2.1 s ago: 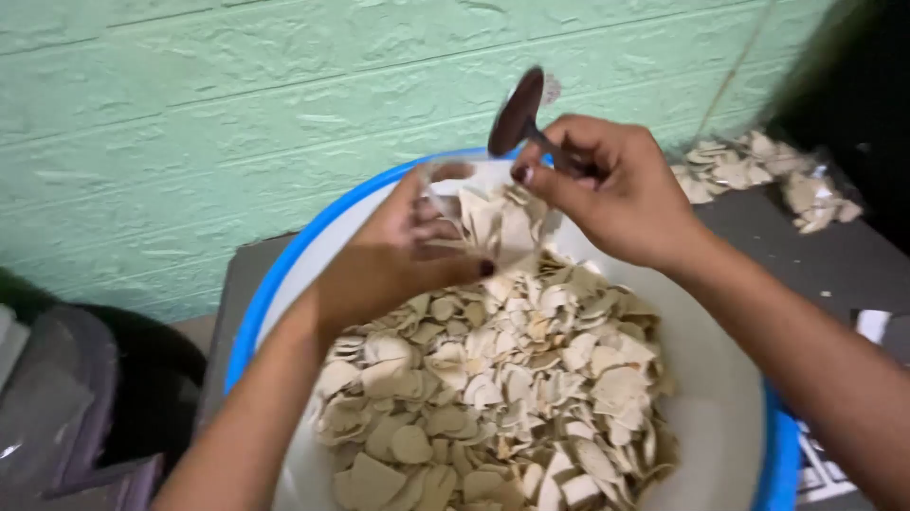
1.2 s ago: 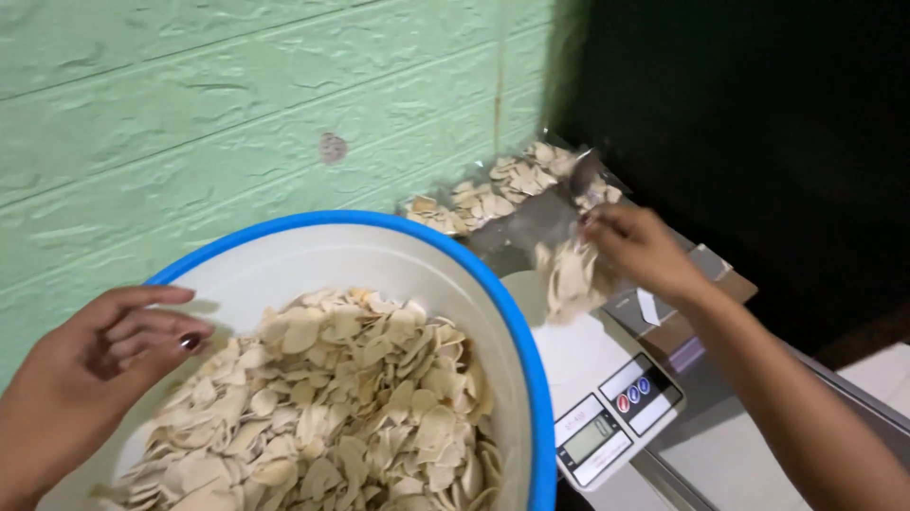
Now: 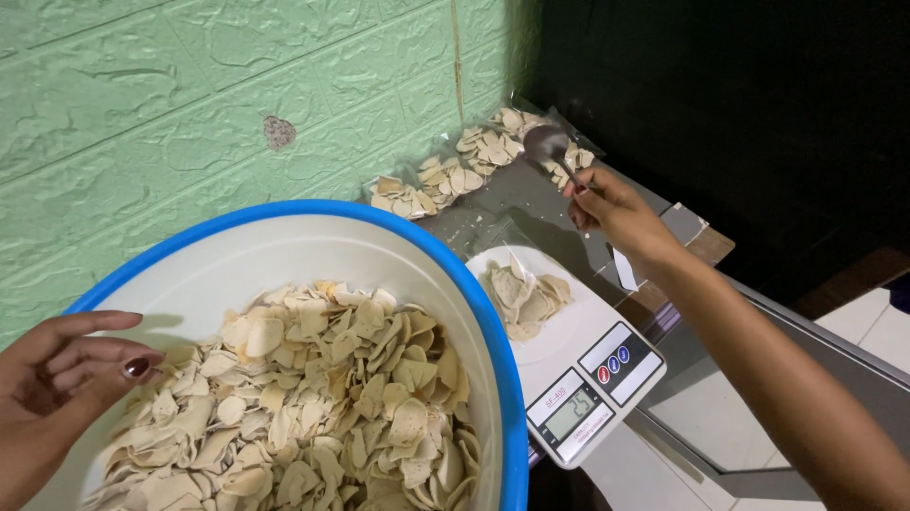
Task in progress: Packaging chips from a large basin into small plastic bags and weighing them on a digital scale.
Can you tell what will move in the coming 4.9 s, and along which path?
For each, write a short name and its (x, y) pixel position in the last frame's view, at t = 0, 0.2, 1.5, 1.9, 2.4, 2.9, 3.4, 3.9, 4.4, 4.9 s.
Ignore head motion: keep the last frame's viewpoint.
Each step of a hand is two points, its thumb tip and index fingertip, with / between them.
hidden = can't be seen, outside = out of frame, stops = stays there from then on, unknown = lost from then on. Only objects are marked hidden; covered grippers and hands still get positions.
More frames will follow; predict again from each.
metal spoon: (563, 165) (565, 166) (177, 184) (208, 213) (271, 391) (280, 419) (291, 426) (301, 446) (282, 457) (253, 459)
small clear bag of chips: (523, 294) (523, 294) (223, 287) (159, 310) (100, 311) (120, 309) (138, 313) (142, 306) (150, 306) (154, 311)
left hand: (137, 366)/(135, 319) (142, 366)/(136, 319) (103, 429)/(149, 289) (156, 384)/(113, 305) (85, 370)/(68, 328) (108, 376)/(83, 324) (101, 381)/(103, 312) (100, 395)/(106, 312) (103, 402)/(109, 321) (125, 402)/(117, 324)
right hand: (584, 193)/(565, 198) (584, 199)/(567, 206) (224, 237)/(206, 249) (243, 241)/(253, 230) (287, 358)/(299, 354) (291, 385)/(300, 381) (292, 396)/(307, 389) (294, 426)/(319, 412) (276, 436)/(296, 434) (235, 435)/(268, 417)

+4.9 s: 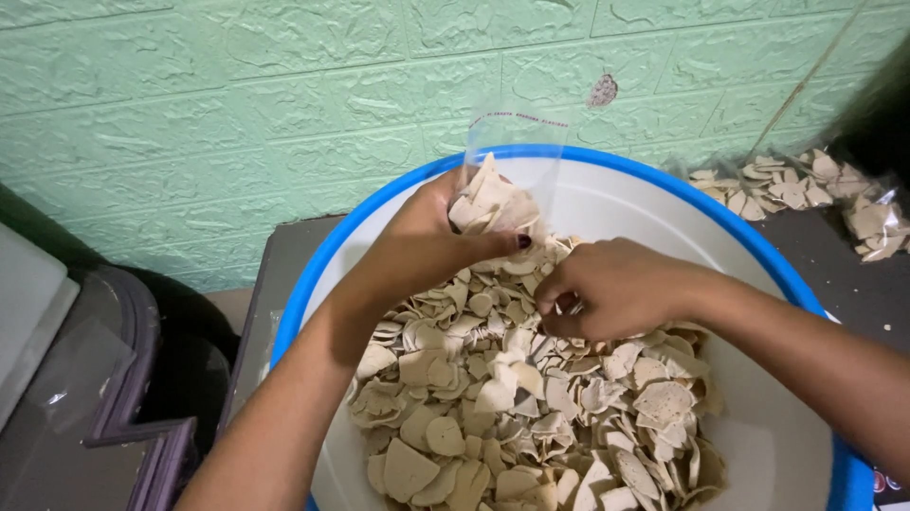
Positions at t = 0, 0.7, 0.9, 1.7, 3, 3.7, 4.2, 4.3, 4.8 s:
metal spoon: (532, 352) (596, 224) (581, 218) (618, 90) (564, 172) (734, 29) outside (860, 247) (805, 277)
small clear bag of chips: (502, 199) (496, 251) (496, 258) (505, 199) (527, 228) (647, 157) (856, 266) (829, 301) (805, 342)
left hand: (528, 255)/(509, 195) (471, 303)/(475, 272) (481, 309)/(483, 281) (528, 240)/(512, 185) (551, 273)/(540, 190) (468, 199)/(458, 163) (462, 196)/(446, 164) (460, 192)/(441, 162) (450, 229)/(427, 186)
right hand: (538, 325)/(546, 326) (615, 179)/(666, 215) (611, 185)/(654, 209) (641, 123)/(653, 135) (558, 221)/(557, 204) (706, 104)/(695, 110) outside/(901, 240) (876, 274)/(847, 273) (832, 292)/(811, 294)

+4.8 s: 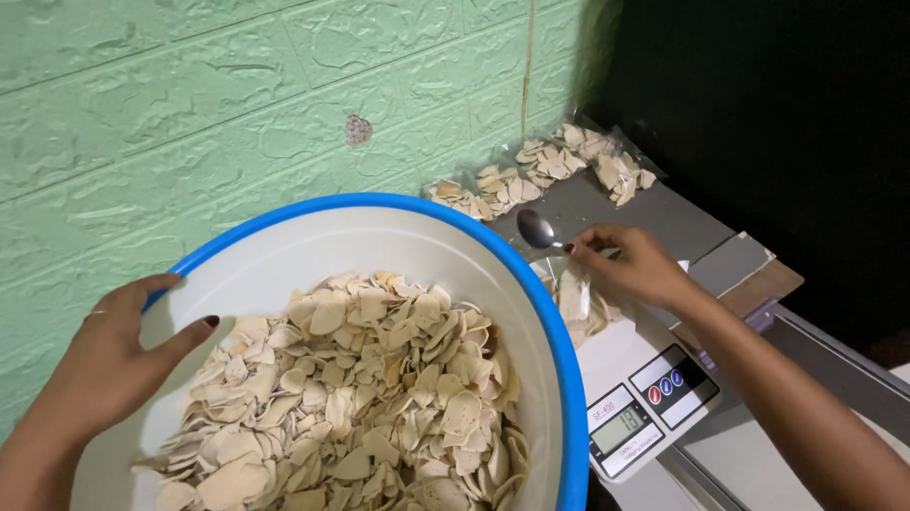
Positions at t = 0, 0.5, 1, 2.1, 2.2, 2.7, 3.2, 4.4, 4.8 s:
metal spoon: (557, 243) (585, 222) (584, 231) (629, 140) (622, 136) (586, 136) hidden (449, 388) (443, 394)
small clear bag of chips: (580, 295) (576, 297) (576, 297) (595, 202) (593, 190) (584, 186) hidden (559, 201) (559, 201)
left hand: (207, 321)/(179, 281) (214, 338)/(187, 287) (221, 342)/(192, 288) (218, 346)/(191, 293) (219, 347)/(191, 295) (221, 348)/(194, 299) (220, 345)/(186, 285) outside outside
right hand: (576, 249)/(568, 254) (605, 236)/(610, 257) (588, 254)/(585, 268) (616, 177)/(609, 186) (614, 167)/(612, 184) (595, 165)/(594, 172) (525, 182)/(518, 207) (480, 383)/(487, 395) (475, 390)/(483, 402)

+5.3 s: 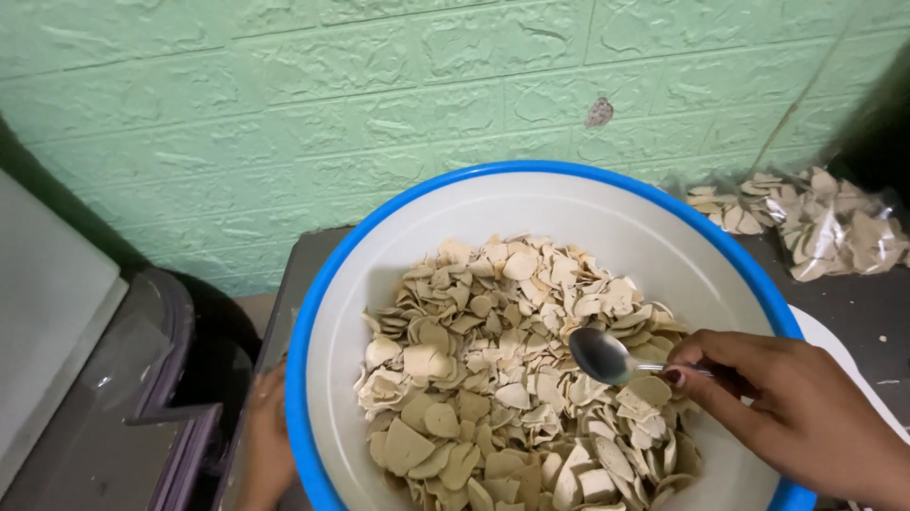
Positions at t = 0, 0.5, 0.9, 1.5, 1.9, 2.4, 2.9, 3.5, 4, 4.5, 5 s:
metal spoon: (637, 366) (622, 239) (569, 171) (548, 211) (543, 210) (543, 229) (549, 209) (534, 251) (539, 248) (534, 249) (539, 253)
small clear plastic bag: hidden (314, 273) (546, 236) (552, 274) (547, 262) (526, 266) (535, 272) (527, 265) (522, 272) (527, 262) (520, 272)
left hand: (302, 392)/(310, 366) (336, 261)/(332, 246) (544, 256)/(540, 251) (547, 289)/(554, 287) (531, 289)/(540, 263) (523, 293)/(510, 211) (507, 269)/(505, 204) (510, 277)/(512, 209) (506, 285)/(515, 220) (514, 281)/(520, 247) (517, 305)/(527, 235)
right hand: (680, 378)/(675, 382) (653, 264)/(657, 290) (568, 201)/(563, 228) (544, 259)/(559, 277) (552, 236)/(573, 260) (554, 250)/(556, 255) (590, 223)/(580, 208) (550, 271)/(548, 259) (546, 288)/(532, 234) (544, 277)/(541, 267) (541, 287)/(536, 245)

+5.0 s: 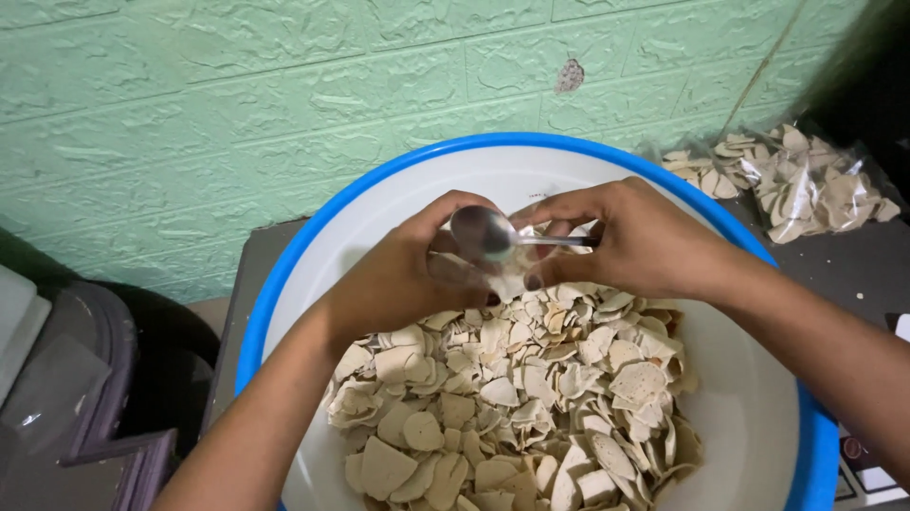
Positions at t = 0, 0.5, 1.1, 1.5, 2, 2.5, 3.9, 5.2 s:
metal spoon: (520, 240) (529, 228) (509, 289) (507, 271) (542, 173) (545, 310) (551, 321) (490, 277)
small clear plastic bag: (500, 263) (495, 268) (506, 287) (507, 270) (450, 221) (455, 213) (460, 266) (474, 280)
left hand: (500, 302)/(505, 220) (475, 320)/(474, 249) (518, 345)/(524, 246) (510, 327)/(504, 232) (481, 268)/(433, 186) (474, 260)/(433, 178) (463, 314)/(455, 214) (469, 246)/(475, 281)
right hand: (525, 278)/(515, 231) (543, 268)/(529, 214) (525, 324)/(504, 270) (531, 298)/(511, 274) (577, 178)/(574, 197) (591, 283)/(574, 297) (559, 277)/(569, 296) (524, 261)/(528, 255)

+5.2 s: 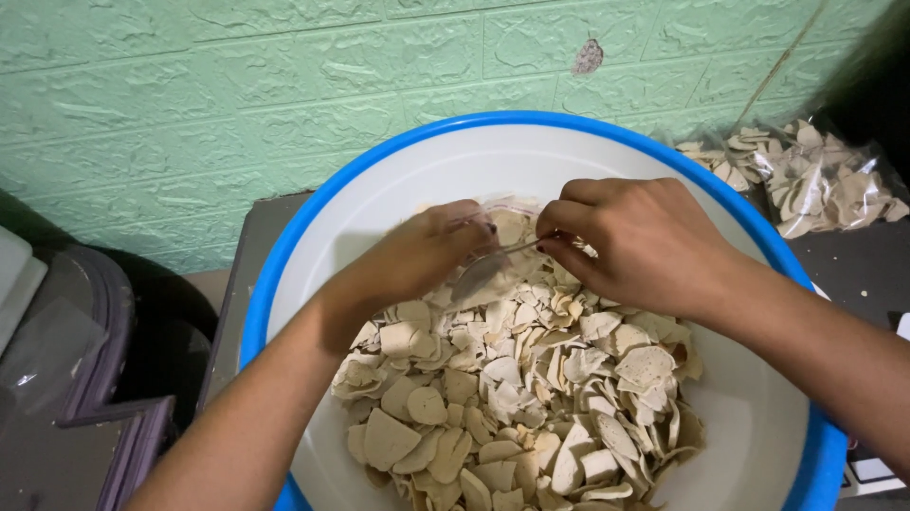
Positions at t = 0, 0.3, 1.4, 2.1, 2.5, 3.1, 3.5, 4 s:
metal spoon: (506, 254) (528, 216) (502, 310) (515, 362) (512, 369) (532, 293) (559, 258) (548, 272)
small clear plastic bag: (491, 255) (472, 234) (476, 226) (490, 236) (501, 242) (501, 244) (510, 269) (508, 273)
left hand: (488, 221)/(490, 258) (464, 207)/(464, 225) (441, 207)/(461, 197) (464, 232)/(480, 210) (480, 229)/(502, 208) (476, 237)/(511, 214) (459, 259)/(531, 238) (450, 266)/(524, 237)
right hand: (542, 239)/(546, 234) (579, 208)/(584, 203) (542, 307)/(544, 310) (546, 342)/(543, 344) (538, 344)/(541, 345) (559, 292)/(580, 284) (587, 256)/(615, 246) (581, 257)/(607, 274)

